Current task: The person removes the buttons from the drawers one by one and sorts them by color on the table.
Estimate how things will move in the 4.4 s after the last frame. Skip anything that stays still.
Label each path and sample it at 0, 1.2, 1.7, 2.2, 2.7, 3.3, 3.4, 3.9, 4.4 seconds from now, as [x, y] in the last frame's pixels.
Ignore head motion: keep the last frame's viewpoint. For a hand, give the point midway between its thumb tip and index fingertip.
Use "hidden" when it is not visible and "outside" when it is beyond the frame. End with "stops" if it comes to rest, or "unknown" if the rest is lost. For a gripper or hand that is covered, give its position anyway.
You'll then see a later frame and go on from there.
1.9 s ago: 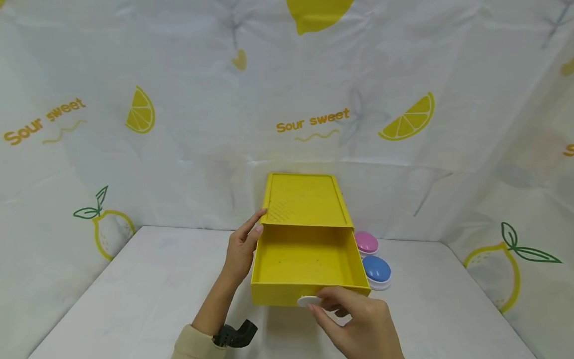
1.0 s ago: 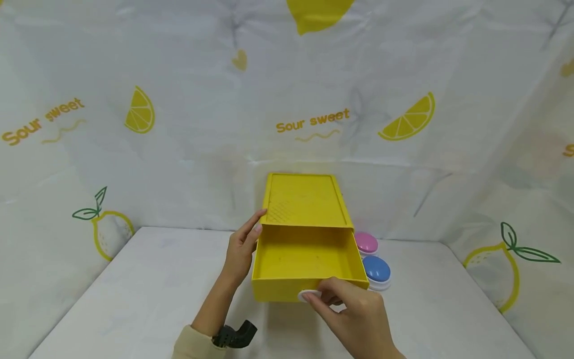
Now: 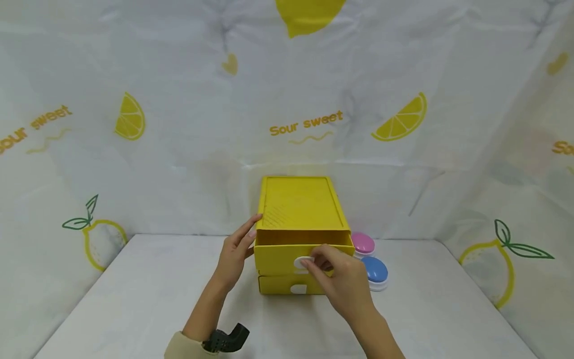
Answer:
yellow drawer with white handle: [302, 252] [302, 242] stops
yellow drawer with white handle: hidden [300, 265] [300, 265] [299, 265] [300, 275] [302, 284] [302, 286] [302, 294] [301, 295]
left hand: [265, 222] [271, 227] [270, 227] [269, 226] [267, 225] [266, 231] [267, 233] stops
right hand: [313, 264] [315, 252] [313, 269] [309, 269] [311, 283] [314, 305] [314, 308] [314, 328] [326, 297]

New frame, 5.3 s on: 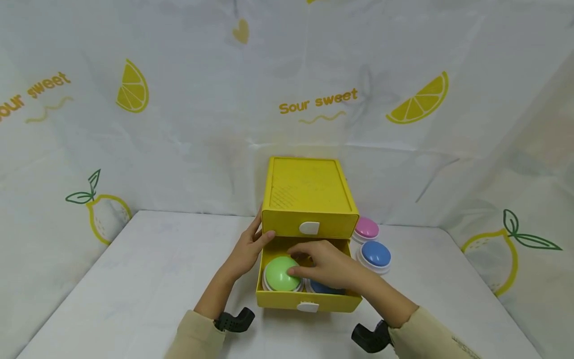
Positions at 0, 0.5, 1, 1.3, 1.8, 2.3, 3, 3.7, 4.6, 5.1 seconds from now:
green button with white base: [283, 275] [282, 276] [284, 273] [295, 264] [345, 268] [388, 264] [392, 286] [390, 289] [386, 288] [386, 286]
right hand: [293, 266] [286, 271] [282, 269] [297, 258] [352, 262] [399, 256] [401, 275] [399, 280] [392, 283] [392, 277]

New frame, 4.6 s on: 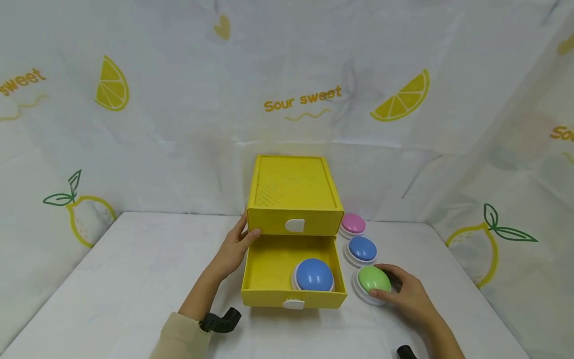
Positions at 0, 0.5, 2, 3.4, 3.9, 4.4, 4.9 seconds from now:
blue button with white base: [313, 276] [313, 276] [312, 277] [337, 249] [369, 234] [394, 223] [404, 232]
right hand: [379, 279] [379, 273] [306, 269] [345, 242] [381, 223] [408, 215] [421, 223]

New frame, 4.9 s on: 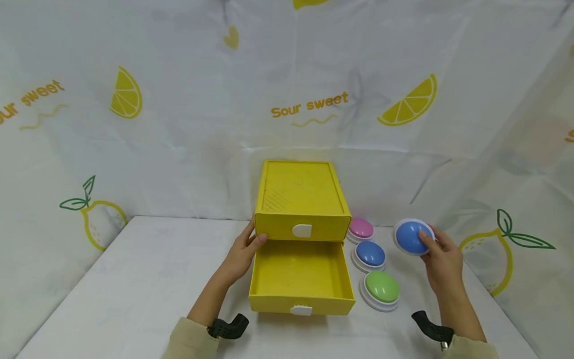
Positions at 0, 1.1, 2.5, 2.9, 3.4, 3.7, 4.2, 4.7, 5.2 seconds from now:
blue button with white base: [413, 237] [405, 256] stops
right hand: [431, 228] [425, 248] [420, 254] [415, 245] [367, 274] [341, 303] [316, 312] [306, 309] [307, 304]

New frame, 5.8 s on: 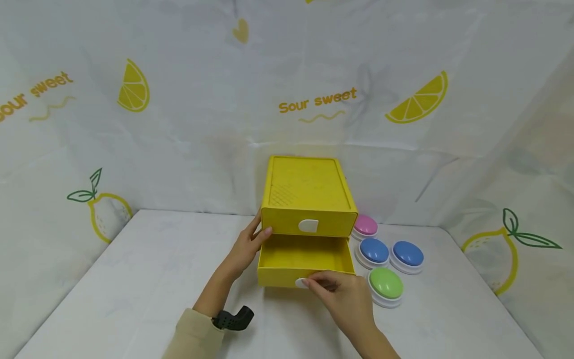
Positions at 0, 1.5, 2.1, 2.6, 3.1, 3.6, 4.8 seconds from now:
yellow drawer with white handle: [306, 265] [305, 247] stops
yellow drawer with white handle: hidden [302, 265] [302, 265] [302, 264] [302, 271] [302, 276] [302, 288]
right hand: [312, 283] [315, 250] [314, 266] [313, 267] [314, 278] [315, 288] [312, 317]

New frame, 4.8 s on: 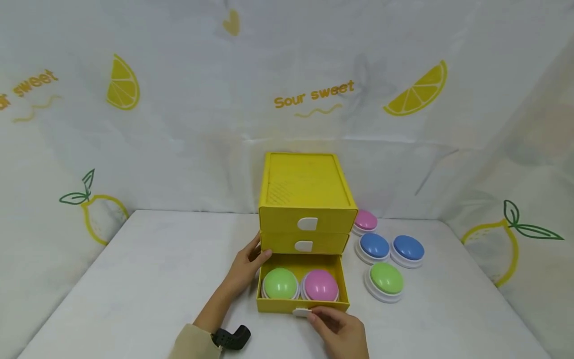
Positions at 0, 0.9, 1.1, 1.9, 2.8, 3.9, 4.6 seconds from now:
pink button with white base: [320, 286] [320, 286] [320, 286] [320, 286] [316, 303] [340, 278] [393, 233]
right hand: [313, 315] [314, 323] [314, 329] [319, 288] [318, 297] [337, 268] [396, 220]

